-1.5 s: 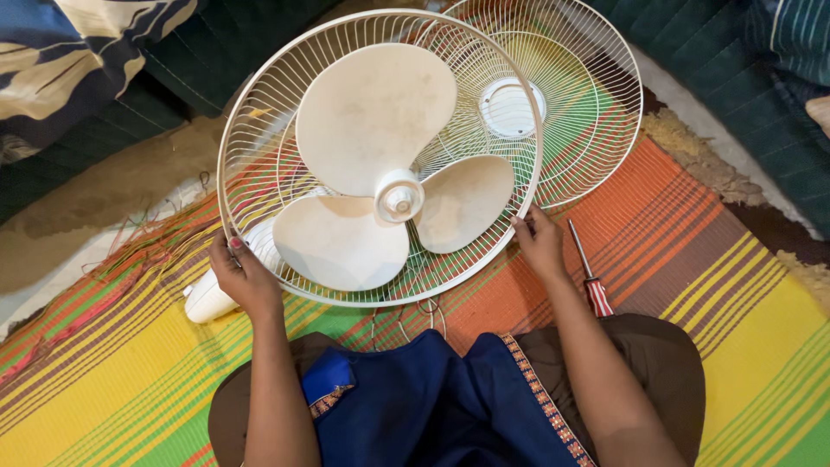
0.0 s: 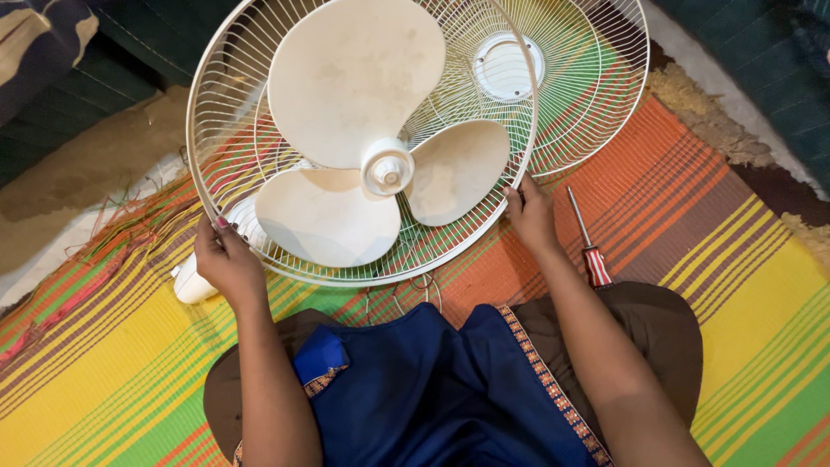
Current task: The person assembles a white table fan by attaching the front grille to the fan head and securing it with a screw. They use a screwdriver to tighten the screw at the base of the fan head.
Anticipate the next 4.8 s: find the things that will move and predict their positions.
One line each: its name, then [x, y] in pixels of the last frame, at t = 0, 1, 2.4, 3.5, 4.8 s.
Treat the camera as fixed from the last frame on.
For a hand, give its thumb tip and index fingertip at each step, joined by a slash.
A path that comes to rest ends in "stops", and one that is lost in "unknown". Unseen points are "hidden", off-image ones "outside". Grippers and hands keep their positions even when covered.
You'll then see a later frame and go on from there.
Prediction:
white table fan: [388, 171] [389, 161] [398, 148] [377, 144] [371, 139]
left hand: [218, 220]/[219, 213] [210, 212]/[194, 196] [340, 267]/[328, 261] [348, 285]/[333, 271] [366, 288]/[317, 263]
right hand: [508, 187]/[509, 173] [500, 212]/[525, 183] [477, 228]/[479, 224] [491, 240]/[491, 232] [486, 237]/[490, 238]

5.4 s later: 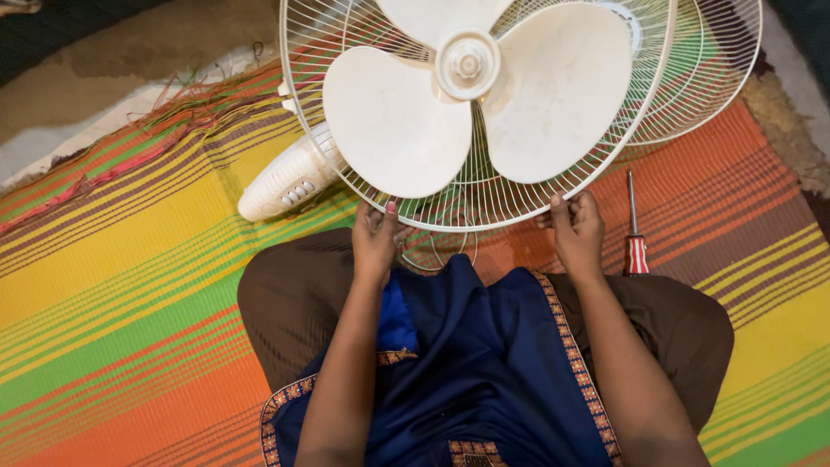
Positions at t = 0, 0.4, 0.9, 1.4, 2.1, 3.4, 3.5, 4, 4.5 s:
white table fan: [468, 65] [468, 63] [468, 75] [468, 78] [470, 82] [471, 83] [473, 81] [492, 97] [503, 96]
left hand: [393, 203]/[384, 189] [386, 204]/[383, 192] [371, 199]/[360, 184] [367, 198]/[357, 185] [338, 173]/[331, 162] [364, 207]/[349, 166] [364, 208]/[351, 168] [374, 206]/[365, 171] [378, 205]/[367, 174]
right hand: [557, 195]/[556, 197] [555, 195]/[556, 196] [552, 201]/[553, 199] [547, 203]/[549, 204] [547, 206]/[549, 206] [555, 204]/[558, 200] [558, 204]/[560, 201] [528, 220]/[540, 213] [474, 238]/[480, 224]

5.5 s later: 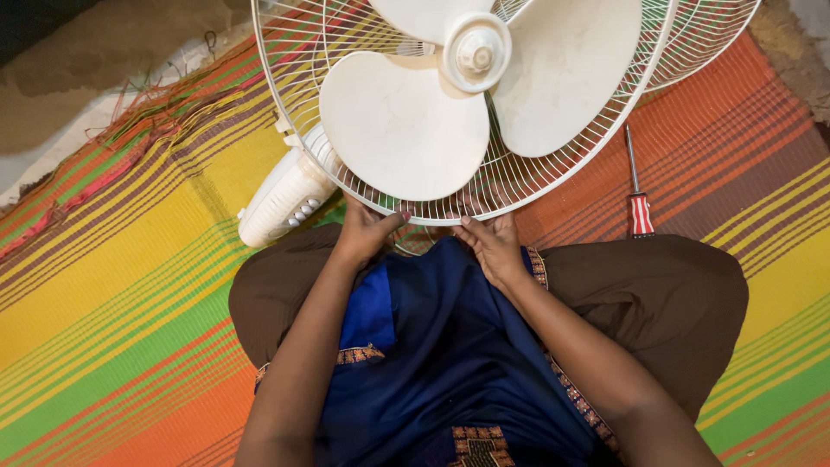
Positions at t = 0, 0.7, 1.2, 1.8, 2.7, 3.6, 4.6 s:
white table fan: [477, 54] [475, 55] [472, 59] [463, 64] [485, 103] [570, 88] [570, 88]
white front fan grille: [661, 13] [661, 13] [661, 13] [661, 13] [661, 13] outside outside
left hand: [405, 217]/[368, 170] [404, 216]/[371, 172] [399, 212]/[375, 163] [355, 164]/[337, 143] [350, 177]/[351, 169] [556, 166]/[537, 73] [494, 144]/[440, 53]
right hand: [468, 220]/[485, 189] [465, 219]/[483, 191] [467, 218]/[483, 190] [496, 200]/[488, 199] [572, 164]/[560, 167] [644, 102]/[651, 66] [649, 109]/[651, 102]

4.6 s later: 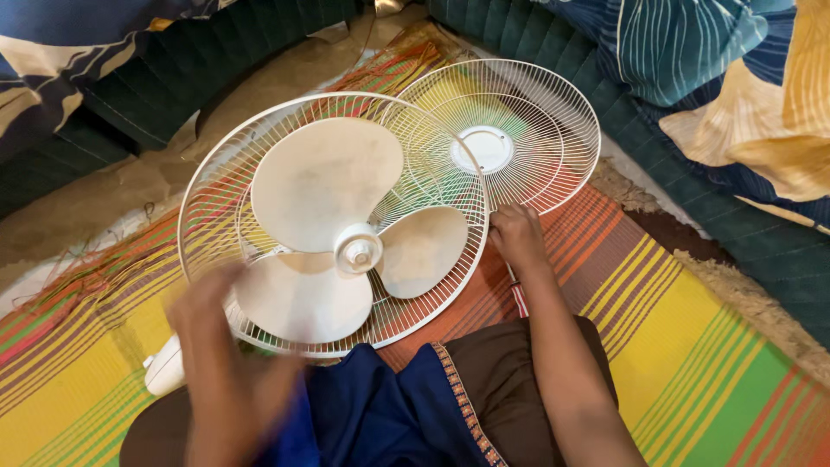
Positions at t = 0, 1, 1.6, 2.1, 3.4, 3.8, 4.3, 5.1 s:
white table fan: [359, 250] [348, 272] [342, 266] [346, 259] [341, 250] [341, 246] [343, 244] [338, 237]
white front fan grille: [482, 150] [547, 145] [670, 105] [522, 223] [349, 266] [348, 263] [348, 261] [345, 253]
left hand: [307, 298]/[230, 245] [237, 300]/[170, 296] [235, 307]/[170, 304] [192, 319]/[184, 287] [255, 299]/[174, 278] [255, 299]/[176, 276] [261, 299]/[193, 277] [257, 292]/[199, 269]
right hand: [493, 229]/[492, 224] [664, 205]/[668, 213] [814, 311]/[784, 279] [623, 258]/[603, 230] [469, 251]/[473, 237] [462, 251]/[474, 233] [462, 253]/[473, 233] [456, 243]/[465, 225]

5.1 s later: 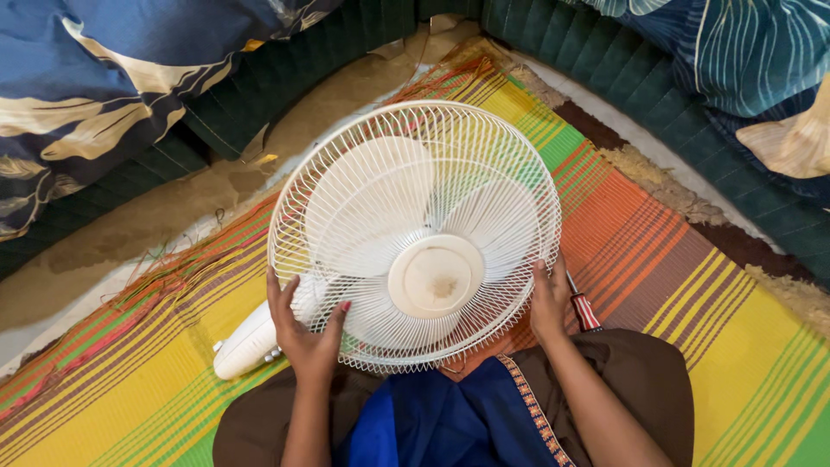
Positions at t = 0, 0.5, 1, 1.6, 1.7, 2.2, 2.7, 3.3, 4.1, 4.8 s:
white table fan: [420, 250] [405, 241] [437, 245] [441, 244] [443, 244] [442, 244] [443, 247] [447, 242] [454, 236] [451, 204]
white front fan grille: [433, 269] [411, 246] [440, 250] [444, 248] [447, 249] [446, 250] [445, 252] [449, 247] [449, 234] [439, 188]
left hand: [346, 304]/[298, 280] [317, 277]/[239, 259] [329, 289]/[283, 258] [336, 286]/[298, 251] [328, 288]/[301, 249] [336, 299]/[288, 251] [345, 304]/[293, 257] [359, 289]/[288, 255] [536, 316]/[504, 241] [519, 264]/[479, 194]
right hand: [541, 261]/[546, 241] [531, 233]/[543, 219] [576, 248]/[599, 226] [578, 261]/[615, 217] [581, 266]/[615, 220] [580, 261]/[602, 220] [592, 262]/[634, 219] [595, 256]/[616, 224] [584, 268]/[607, 230] [569, 278]/[573, 251]

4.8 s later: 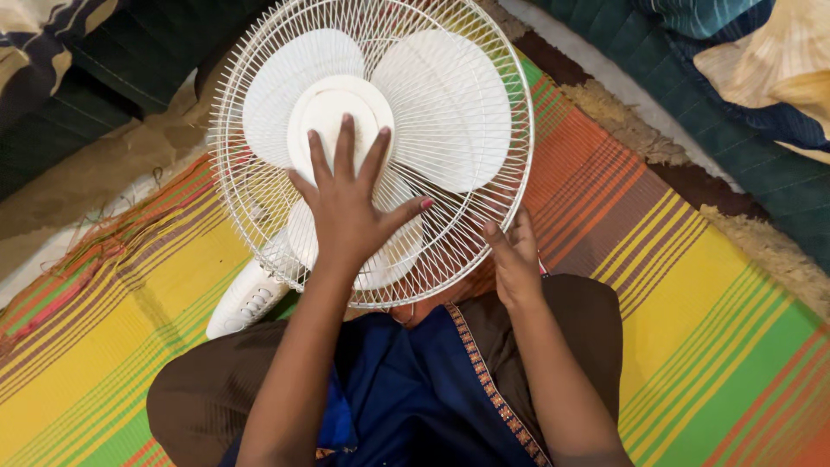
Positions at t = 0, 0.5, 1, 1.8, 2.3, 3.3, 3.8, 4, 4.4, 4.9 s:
white table fan: [359, 147] [352, 151] [361, 148] [333, 144] [333, 140] [334, 143] [341, 138] [341, 137] [346, 134] [350, 137]
white front fan grille: [344, 130] [336, 135] [354, 131] [324, 121] [318, 110] [312, 112] [319, 107] [319, 106] [325, 104] [331, 108]
left hand: [432, 208]/[385, 133] [309, 290]/[246, 281] [304, 283]/[277, 261] [321, 290]/[283, 267] [390, 281]/[357, 225] [389, 278]/[364, 214] [389, 275]/[365, 220] [389, 274]/[365, 219] [383, 276]/[362, 218] [381, 275]/[363, 217]
right hand: [490, 222]/[500, 195] [490, 217]/[497, 204] [482, 227]/[501, 197] [405, 277]/[485, 197] [410, 252]/[464, 212] [449, 234]/[458, 220] [454, 222]/[456, 222] [449, 221]/[453, 221] [450, 236]/[452, 228] [450, 234]/[454, 229]

